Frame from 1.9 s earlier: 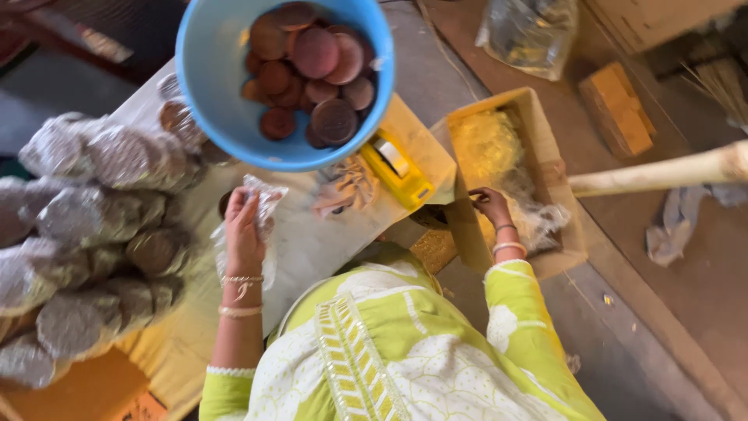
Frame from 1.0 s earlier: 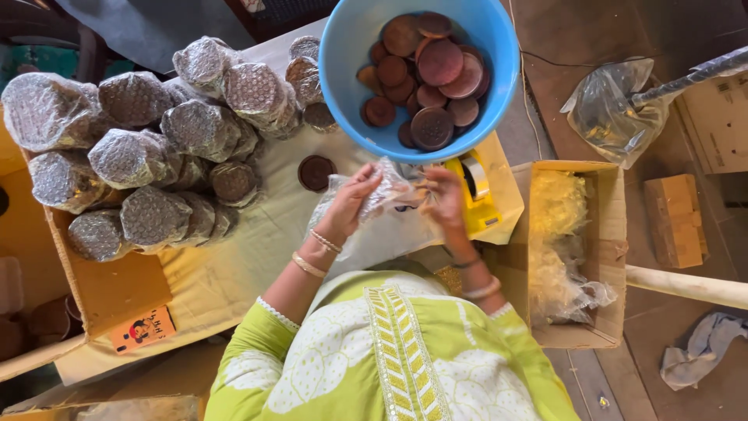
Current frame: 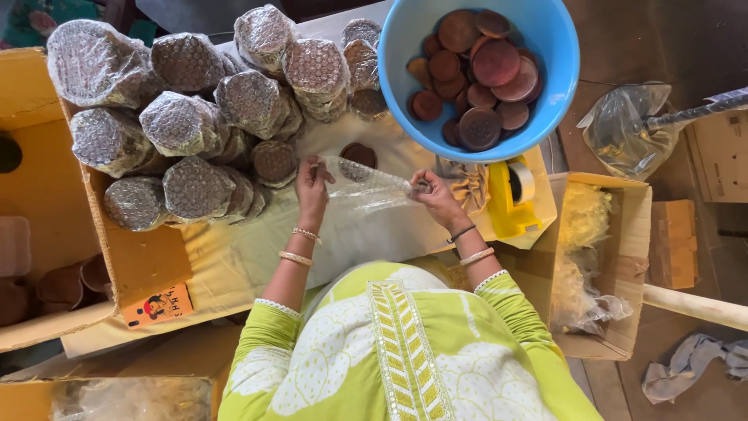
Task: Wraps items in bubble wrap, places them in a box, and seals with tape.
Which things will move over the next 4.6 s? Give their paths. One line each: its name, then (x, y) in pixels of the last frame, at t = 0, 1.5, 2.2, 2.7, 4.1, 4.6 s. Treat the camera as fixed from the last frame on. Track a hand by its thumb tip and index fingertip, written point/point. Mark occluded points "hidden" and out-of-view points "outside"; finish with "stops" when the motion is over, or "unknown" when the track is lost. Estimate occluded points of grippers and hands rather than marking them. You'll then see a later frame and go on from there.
clear bubble wrap sheet: (365, 205) (382, 213) (364, 220) (365, 224) (358, 226) (304, 212)
thin clear plastic scrap: hidden hidden hidden (447, 185) (551, 263) hidden
left hand: (323, 164)/(323, 163) (384, 186)/(378, 181) (385, 189)/(376, 183) (379, 188)/(372, 182) (377, 195)/(382, 192) (362, 186)/(365, 180)
right hand: (409, 195)/(415, 182) (396, 178)/(394, 180) (397, 185)/(392, 183) (471, 163)/(472, 165) (536, 256)/(539, 256) (560, 258)/(568, 252)

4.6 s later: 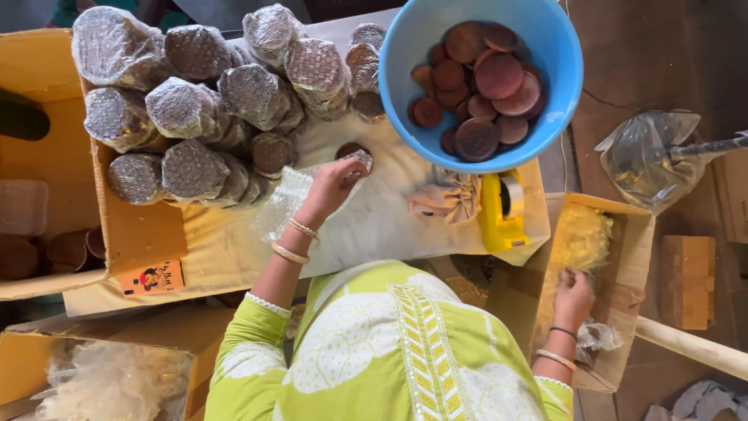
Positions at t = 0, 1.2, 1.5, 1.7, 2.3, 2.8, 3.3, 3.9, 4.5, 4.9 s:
clear bubble wrap sheet: (298, 196) (360, 184) (369, 182) (365, 179) (352, 173) (350, 173) (354, 172) (356, 177) (348, 178) (354, 179)
round brown clay lid: (353, 159) (353, 159) (353, 159) (353, 159) (354, 152) (359, 148) (417, 166) (368, 142) (349, 149) (355, 170)
left hand: (358, 178)/(362, 171) (359, 229)/(376, 210) (356, 222)/(371, 212) (362, 204)/(374, 181) (364, 211)/(371, 181) (363, 212)/(372, 187) (353, 208)/(368, 179) (372, 197)/(385, 176) (372, 244)/(394, 222) (369, 245)/(378, 235)
right hand: (557, 277)/(566, 271) (391, 157)/(397, 160) (397, 163)/(399, 166) (395, 174)/(400, 178) (353, 137)/(356, 120) (355, 153)/(358, 135) (423, 156)/(429, 155) (370, 132)/(375, 128) (350, 156)/(354, 133) (359, 183)/(348, 176)

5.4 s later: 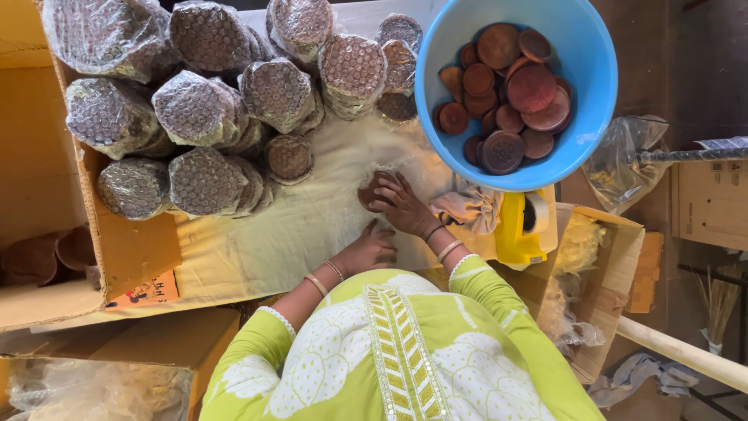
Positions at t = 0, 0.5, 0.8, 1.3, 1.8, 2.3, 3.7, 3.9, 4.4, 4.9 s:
clear bubble wrap sheet: (376, 193) (389, 191) (391, 193) (392, 186) (385, 180) (379, 180) (384, 180) stops
left hand: (390, 267)/(392, 261) (379, 214)/(385, 187) (379, 213)/(385, 187) (380, 204)/(390, 181) (370, 200)/(379, 177) (361, 173)/(347, 141) (378, 190)/(384, 175) (381, 191)/(383, 170) (381, 191)/(385, 174) (373, 193)/(386, 176)
right hand: (386, 208)/(373, 204) (399, 219)/(406, 195) (408, 202)/(409, 195) (419, 209)/(417, 203) (389, 177)/(396, 169) (387, 181)/(387, 171) (389, 176)/(391, 165) (402, 184)/(398, 166) (401, 173)/(405, 163) (387, 171)/(400, 163)

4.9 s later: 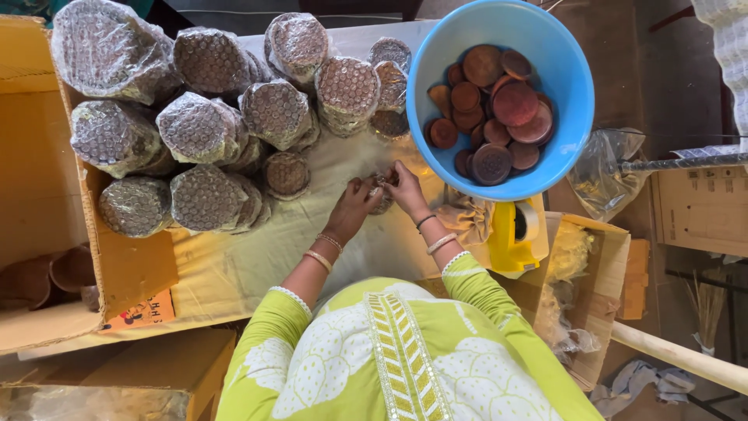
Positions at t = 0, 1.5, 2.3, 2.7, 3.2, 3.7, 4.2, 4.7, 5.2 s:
left hand: (367, 204)/(379, 187) (363, 177)/(367, 157) (371, 186)/(379, 181) (372, 210)/(381, 191) (370, 208)/(381, 190) (370, 208)/(382, 186) (370, 209)/(382, 187) (371, 208)/(383, 187) (372, 209)/(381, 193)
right hand: (380, 183)/(392, 175) (383, 198)/(387, 172) (384, 195)/(390, 179) (386, 193)/(386, 179) (400, 179)/(397, 171) (387, 179)/(389, 175) (390, 187)/(388, 175) (389, 180)/(390, 174) (387, 198)/(375, 179)

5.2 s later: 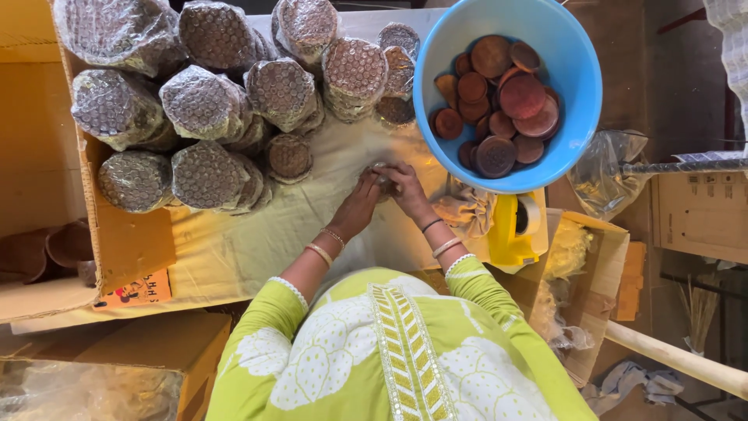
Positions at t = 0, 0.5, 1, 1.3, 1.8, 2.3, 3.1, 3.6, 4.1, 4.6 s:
left hand: (371, 199)/(380, 183) (350, 189)/(345, 171) (372, 225)/(362, 205) (368, 212)/(374, 203) (377, 196)/(377, 188) (373, 192)/(375, 186) (372, 190)/(377, 176) (373, 190)/(379, 178) (355, 214)/(348, 171) (361, 206)/(364, 202)
right hand: (387, 189)/(375, 168) (384, 187)/(375, 178) (382, 184)/(377, 177) (385, 183)/(378, 177) (385, 188)/(381, 179) (383, 199)/(380, 179) (383, 199)/(380, 184) (384, 196)/(379, 175) (382, 198)/(380, 184) (383, 198)/(378, 182)

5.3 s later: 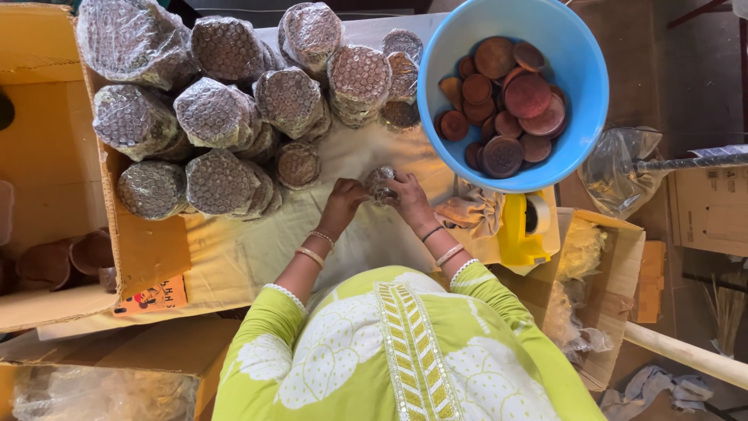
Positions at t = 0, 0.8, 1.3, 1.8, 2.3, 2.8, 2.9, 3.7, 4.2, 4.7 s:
left hand: (364, 202)/(369, 191) (378, 187)/(384, 177) (374, 196)/(374, 177) (372, 187)/(375, 182) (384, 197)/(385, 187) (382, 199)/(387, 186) (383, 203)/(387, 187) (383, 222)/(386, 194) (383, 213)/(389, 191) (386, 199)/(390, 191)
right hand: (387, 202)/(382, 184) (386, 197)/(381, 182) (389, 193)/(384, 181) (393, 192)/(385, 182) stops

